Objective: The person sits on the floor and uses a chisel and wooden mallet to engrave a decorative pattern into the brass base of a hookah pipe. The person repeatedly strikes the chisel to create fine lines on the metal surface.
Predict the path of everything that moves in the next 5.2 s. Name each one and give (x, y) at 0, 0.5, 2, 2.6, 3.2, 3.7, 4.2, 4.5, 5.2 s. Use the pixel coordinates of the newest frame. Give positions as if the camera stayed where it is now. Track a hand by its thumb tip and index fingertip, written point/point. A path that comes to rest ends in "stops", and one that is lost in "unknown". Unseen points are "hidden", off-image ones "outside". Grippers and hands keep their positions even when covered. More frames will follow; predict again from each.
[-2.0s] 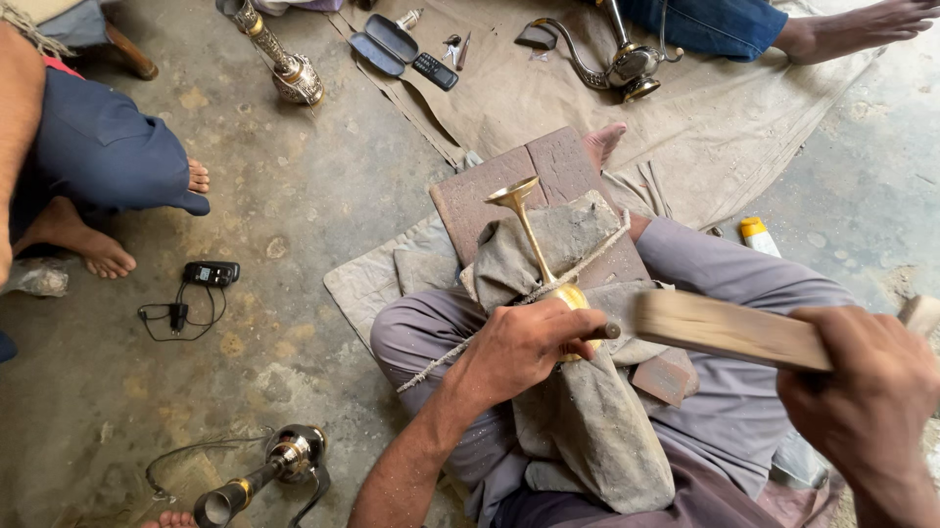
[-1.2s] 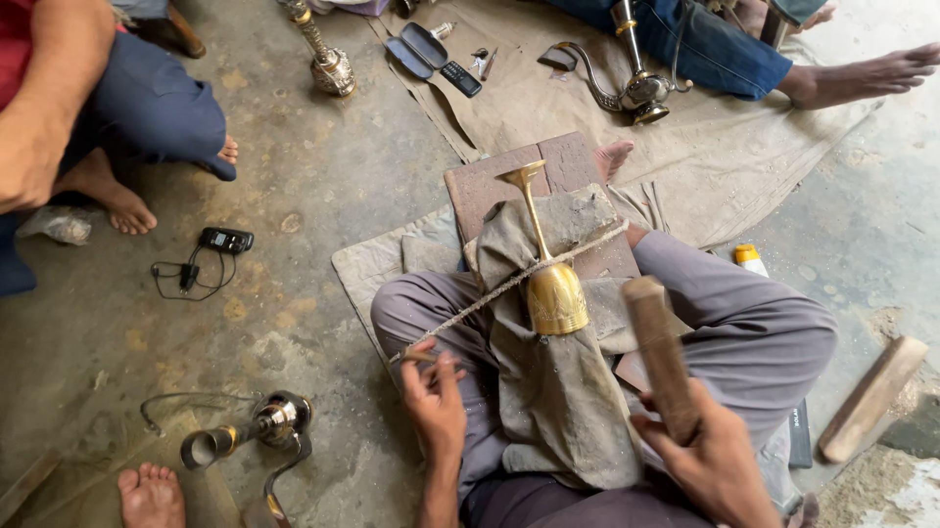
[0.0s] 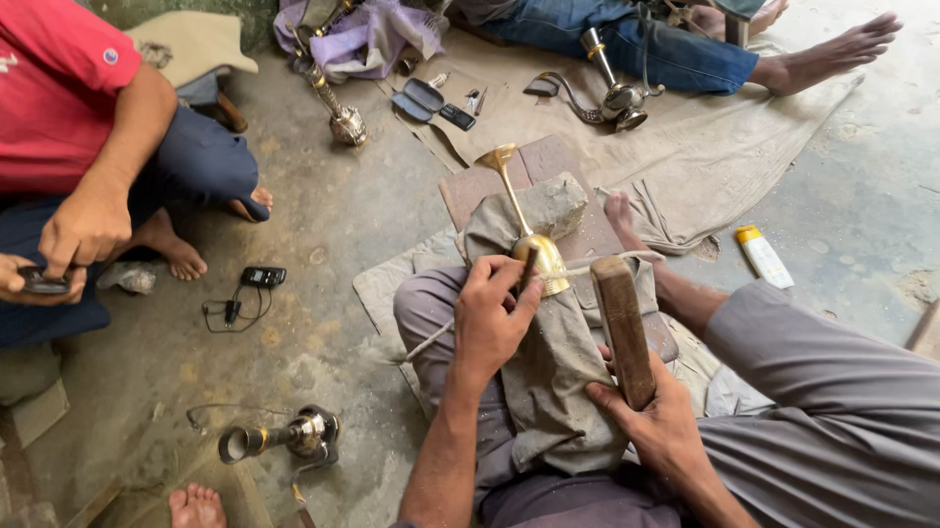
wooden mallet stick: (624, 334) (614, 317) (640, 88) (669, 111) (715, 224) (711, 264) (734, 254) (705, 233) (652, 134)
small metal chisel: (527, 270) (533, 265) (525, 176) (544, 149) (596, 169) (593, 162) (602, 181) (591, 169) (536, 155)
goblet-shaped brass piece: (530, 241) (527, 228) (508, 140) stops
left hand: (539, 281)/(531, 267) (560, 267)/(545, 253) (547, 177)/(532, 176) (561, 157)/(543, 141) (577, 178)/(589, 169) (577, 174)/(591, 157) (585, 182)/(605, 180) (572, 180)/(587, 166) (544, 169)/(541, 142)
right hand: (590, 390)/(606, 350) (589, 375)/(603, 338) (648, 93)/(639, 59) (696, 120)/(688, 88) (690, 254)/(707, 228) (691, 295)/(711, 277) (678, 288)/(709, 266) (680, 259)/(700, 236) (680, 143)/(680, 109)

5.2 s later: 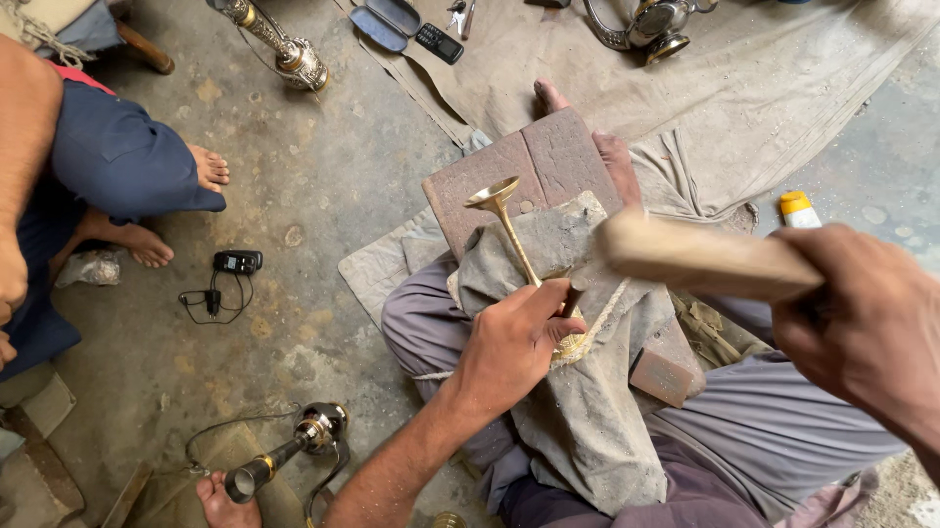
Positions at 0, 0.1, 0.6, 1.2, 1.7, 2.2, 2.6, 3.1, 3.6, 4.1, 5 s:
wooden mallet stick: (734, 264) (725, 238) (710, 278) (716, 279) (737, 256) (651, 199) (617, 212) (626, 233) (628, 228) (680, 239) (690, 233)
small metal chisel: (568, 301) (562, 301) (544, 322) (546, 325) (482, 294) (494, 287) (490, 294) (505, 306) (508, 300) (516, 315) (544, 294)
left hand: (579, 322)/(575, 282) (579, 323)/(564, 287) (570, 333)/(552, 312) (571, 332)/(551, 315) (518, 306)/(497, 287) (524, 298)/(507, 291) (521, 301)/(505, 300) (529, 308)/(518, 303) (533, 310)/(521, 296) (543, 314)/(531, 295) (567, 311)/(549, 294)
right hand: (777, 292)/(785, 240) (794, 287)/(780, 238) (789, 283)/(760, 237) (777, 287)/(754, 236) (830, 280)/(809, 228) (726, 200)/(699, 158) (638, 196)/(624, 174) (669, 228)/(652, 194) (707, 225)/(687, 191) (741, 237)/(714, 203) (786, 263)/(764, 220)

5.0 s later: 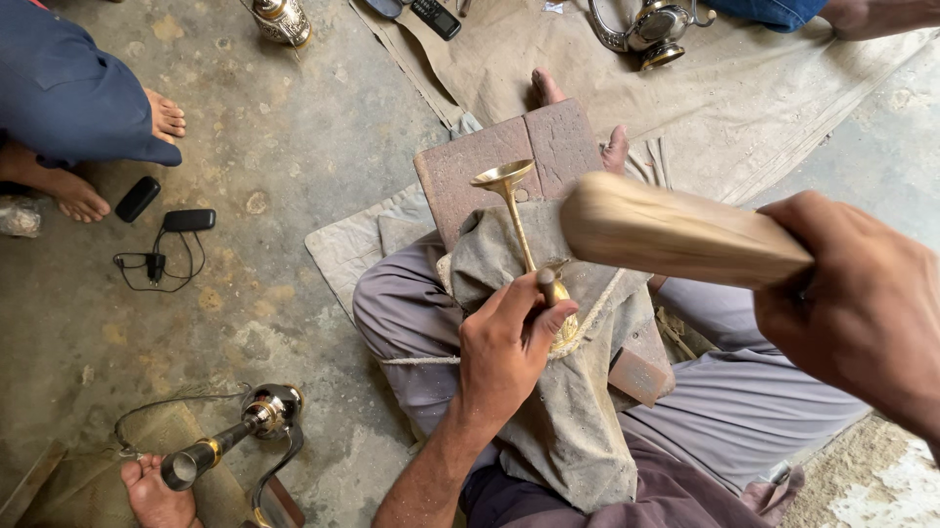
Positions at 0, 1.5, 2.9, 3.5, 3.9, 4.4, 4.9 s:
wooden mallet stick: (698, 241) (556, 257) (743, 287) (697, 266) (564, 250) (526, 284) (774, 243)
small metal chisel: (549, 289) hidden (533, 310) (519, 308) (471, 316) (499, 317) (528, 318)
left hand: (573, 309)/(552, 290) (493, 333)/(470, 325) (537, 334)/(539, 291) (511, 319)/(522, 293) (493, 325)/(487, 316) (502, 331)/(499, 324) (516, 329)/(528, 300)
right hand: (787, 278)/(773, 235) (518, 265)/(528, 260) (816, 305)/(806, 260) (739, 256)/(721, 228) (615, 257)/(591, 224) (559, 268)/(548, 233) (756, 288)/(755, 257)

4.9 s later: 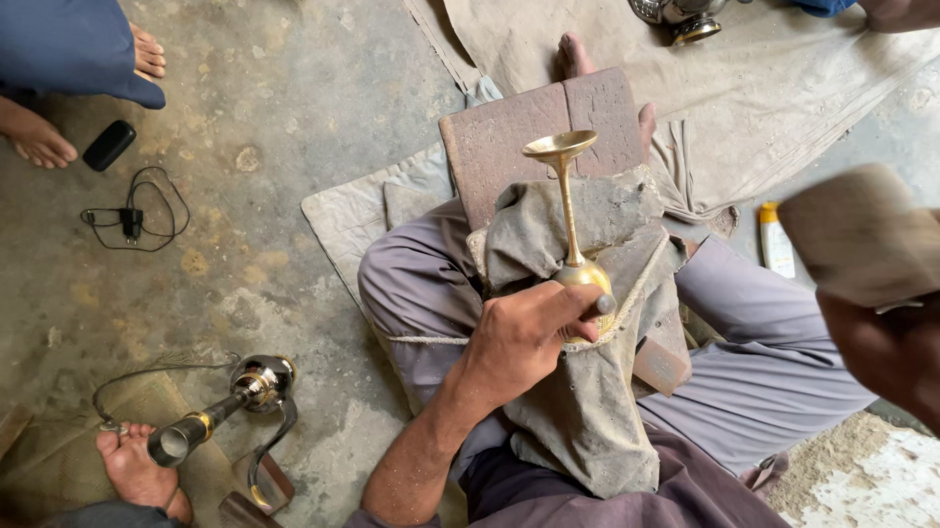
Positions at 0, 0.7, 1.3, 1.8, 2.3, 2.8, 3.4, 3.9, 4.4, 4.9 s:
wooden mallet stick: (867, 242) (885, 217) (798, 229) (794, 254) (819, 235) (748, 266) (727, 256) (827, 244) (804, 374) (786, 379)
small metal chisel: (595, 308) (619, 241) (641, 265) (626, 274) (616, 279) (597, 282) (568, 293) (470, 333) (486, 439) (526, 431)
left hand: (576, 318)/(600, 289) (629, 277)/(618, 226) (613, 281)/(647, 248) (587, 287)/(637, 253) (582, 293)/(628, 260) (576, 300)/(613, 268) (596, 307)/(579, 288) (504, 340)/(485, 325) (513, 443)/(491, 423) (559, 436)/(532, 410)
right hand: (838, 289)/(842, 256) (854, 269)/(870, 235) (836, 265)/(840, 235) (820, 276)/(835, 238) (831, 285)/(830, 239) (799, 289)/(808, 242) (750, 251)/(762, 222) (784, 315)/(811, 319) (768, 381)/(774, 386) (755, 392)/(770, 387)

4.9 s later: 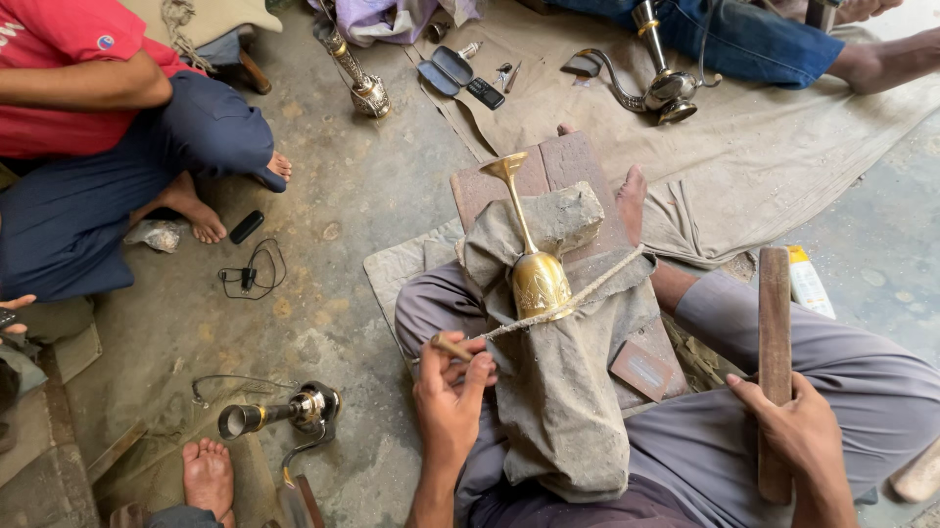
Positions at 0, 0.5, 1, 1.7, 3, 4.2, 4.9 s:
wooden mallet stick: (774, 374) (754, 229) (562, 131) (581, 107) (598, 190) (573, 146) (599, 161)
small metal chisel: (455, 349) (541, 226) (538, 228) (535, 228) (523, 235) (520, 230) (525, 217)
left hand: (481, 354)/(464, 335) (563, 235)/(546, 219) (559, 237)/(546, 223) (552, 236)/(540, 224) (544, 244)/(539, 226) (538, 243)/(532, 220) (541, 230)/(532, 210)
right hand: (737, 384)/(767, 390) (697, 305)/(726, 283) (624, 212)/(643, 182) (635, 194)/(637, 165) (641, 193)/(636, 164) (635, 207)/(637, 180) (641, 209)/(664, 167)

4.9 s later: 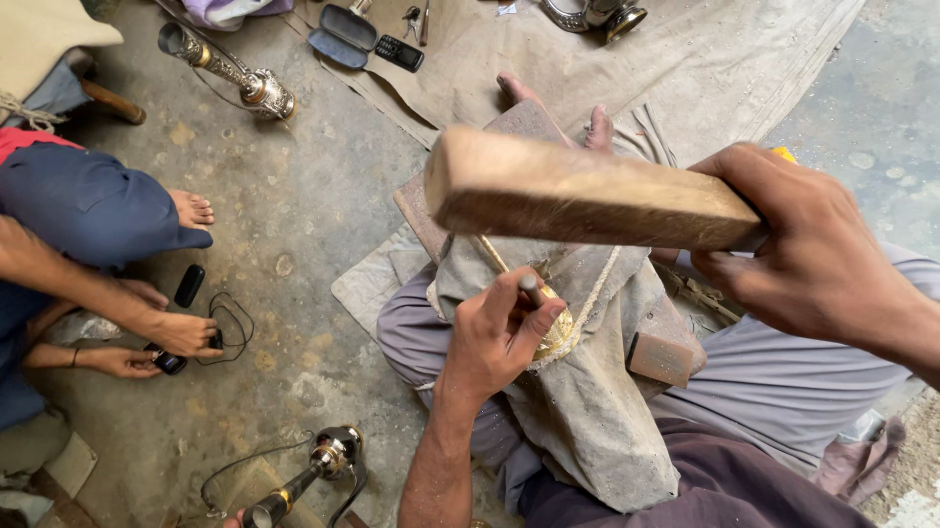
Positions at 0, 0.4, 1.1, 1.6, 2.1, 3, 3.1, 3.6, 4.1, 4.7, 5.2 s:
wooden mallet stick: (609, 201) (600, 209) (636, 216) (625, 209) (602, 194) (579, 151) (618, 223) (558, 187) (598, 219) (600, 211) (574, 195)
small metal chisel: (535, 292) (535, 289) (529, 292) (523, 289) (506, 289) (508, 293) (506, 304) (497, 289) (489, 293) (488, 278) (484, 273)
left hand: (560, 306)/(539, 279) (559, 306)/(542, 274) (553, 308)/(540, 272) (546, 307)/(531, 274) (531, 301)/(513, 281) (529, 309)/(512, 281) (530, 307)/(512, 275) (525, 306)/(511, 276) (512, 305)/(499, 266) (511, 298)/(499, 260) (510, 296)/(500, 252)
right hand: (682, 261)/(699, 197) (660, 235)/(671, 207) (664, 234)/(672, 203) (656, 236)/(675, 203) (649, 242)/(672, 193) (619, 228)/(623, 194) (632, 214)/(631, 193) (625, 202)/(635, 187) (622, 206)/(627, 186) (627, 213)/(640, 193) (600, 202)/(605, 181)

